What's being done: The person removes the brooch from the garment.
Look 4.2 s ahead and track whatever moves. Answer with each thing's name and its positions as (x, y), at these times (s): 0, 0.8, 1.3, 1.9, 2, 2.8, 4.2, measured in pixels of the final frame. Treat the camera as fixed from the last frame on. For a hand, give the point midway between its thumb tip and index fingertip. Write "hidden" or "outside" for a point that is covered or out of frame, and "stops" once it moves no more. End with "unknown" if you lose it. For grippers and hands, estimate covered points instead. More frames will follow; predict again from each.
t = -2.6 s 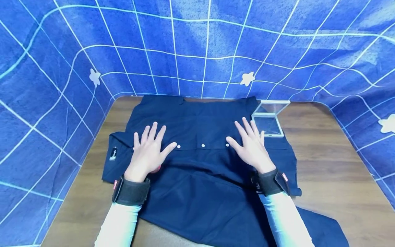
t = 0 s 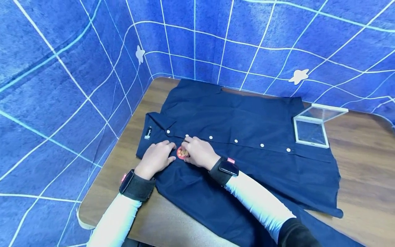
round red brooch: (183, 152) (183, 153) (183, 152) (183, 152) (183, 152) (185, 148) (186, 142)
left hand: (171, 153) (177, 154) (176, 154) (174, 153) (174, 151) (177, 147) (180, 140)
right hand: (179, 155) (184, 158) (181, 156) (182, 156) (182, 156) (185, 150) (184, 145)

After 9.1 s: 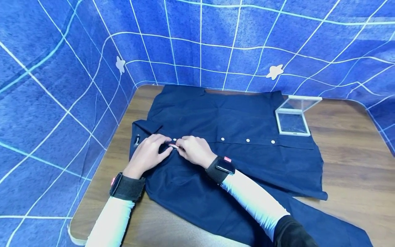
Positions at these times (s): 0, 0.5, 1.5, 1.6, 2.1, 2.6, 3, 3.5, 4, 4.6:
round red brooch: (173, 146) (184, 147) (219, 141) (221, 140) (227, 133) (228, 130) (231, 128) (231, 128) (226, 124) (231, 127)
left hand: (168, 145) (177, 143) (211, 135) (212, 133) (216, 126) (218, 125) (219, 127) (222, 130) (217, 126) (221, 129)
right hand: (174, 149) (184, 147) (218, 139) (220, 137) (226, 130) (229, 127) stops

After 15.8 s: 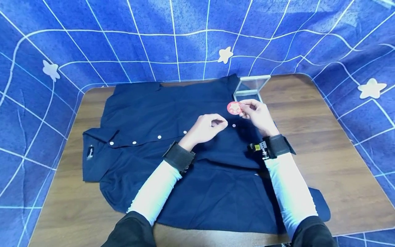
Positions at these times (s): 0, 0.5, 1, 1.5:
round red brooch: (235, 108) (248, 100) stops
left hand: (223, 124) (237, 125) stops
right hand: (235, 104) (249, 97) stops

